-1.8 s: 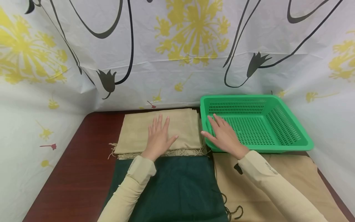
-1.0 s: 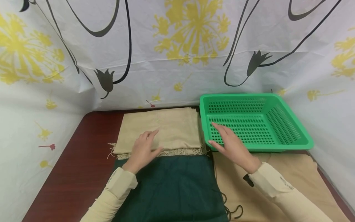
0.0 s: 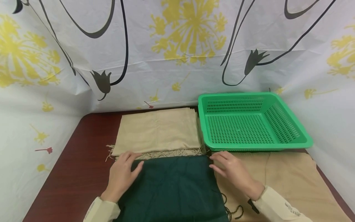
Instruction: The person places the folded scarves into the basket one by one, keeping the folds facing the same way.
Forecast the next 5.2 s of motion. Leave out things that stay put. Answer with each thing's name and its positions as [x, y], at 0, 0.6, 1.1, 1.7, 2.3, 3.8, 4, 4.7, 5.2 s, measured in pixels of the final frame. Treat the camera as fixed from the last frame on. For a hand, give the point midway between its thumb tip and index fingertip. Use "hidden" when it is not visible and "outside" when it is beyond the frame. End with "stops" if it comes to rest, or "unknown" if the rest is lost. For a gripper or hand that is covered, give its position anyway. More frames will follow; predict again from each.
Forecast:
left hand: [145, 159] [131, 172] [124, 182] [120, 182] [122, 183] [126, 184] [125, 184] [123, 184] [120, 182]
right hand: [212, 162] [215, 170] [215, 178] [211, 178] [210, 180] [211, 183] [211, 184] [202, 180] [203, 178]

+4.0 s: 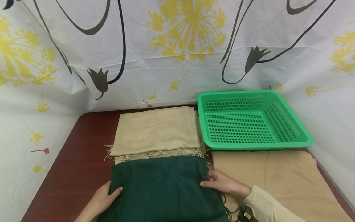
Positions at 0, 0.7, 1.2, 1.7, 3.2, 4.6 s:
dark green folded scarf: [163, 190] [163, 190] [162, 190] [163, 190] [164, 188] [177, 176]
left hand: [123, 184] [122, 184] [119, 182] [116, 181] [110, 181] [117, 167]
right hand: [210, 184] [202, 179] [202, 177] [203, 174] [205, 171] [225, 154]

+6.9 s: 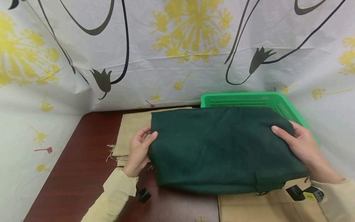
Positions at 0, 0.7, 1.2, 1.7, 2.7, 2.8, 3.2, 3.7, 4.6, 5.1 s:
dark green folded scarf: [223, 149] [236, 143] [245, 140] [251, 132] [253, 126] [253, 126] [254, 122] [255, 119] [255, 122] [252, 125]
left hand: [159, 130] [173, 121] [183, 117] [190, 112] [198, 105] [199, 105] [201, 102] [205, 98] [209, 98] [208, 103]

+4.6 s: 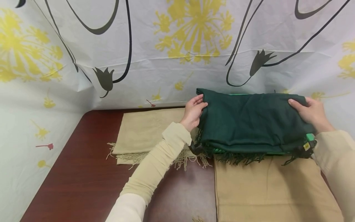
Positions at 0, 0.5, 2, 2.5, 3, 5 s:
dark green folded scarf: [255, 123] [252, 126] [251, 126] stops
left hand: [210, 98] [209, 103] [214, 108] [215, 109] [215, 109] [219, 111]

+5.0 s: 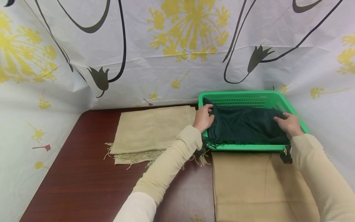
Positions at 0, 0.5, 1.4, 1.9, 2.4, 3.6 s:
left hand: [217, 110] [219, 111] [219, 110] [216, 106] [214, 106] [215, 128]

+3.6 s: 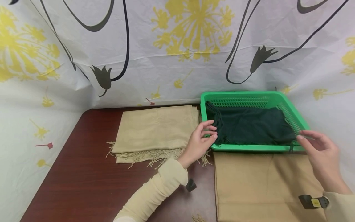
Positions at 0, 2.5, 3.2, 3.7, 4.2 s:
left hand: [218, 128] [219, 170] [221, 170] [225, 172] [229, 175]
right hand: [302, 135] [327, 180] [325, 183] stops

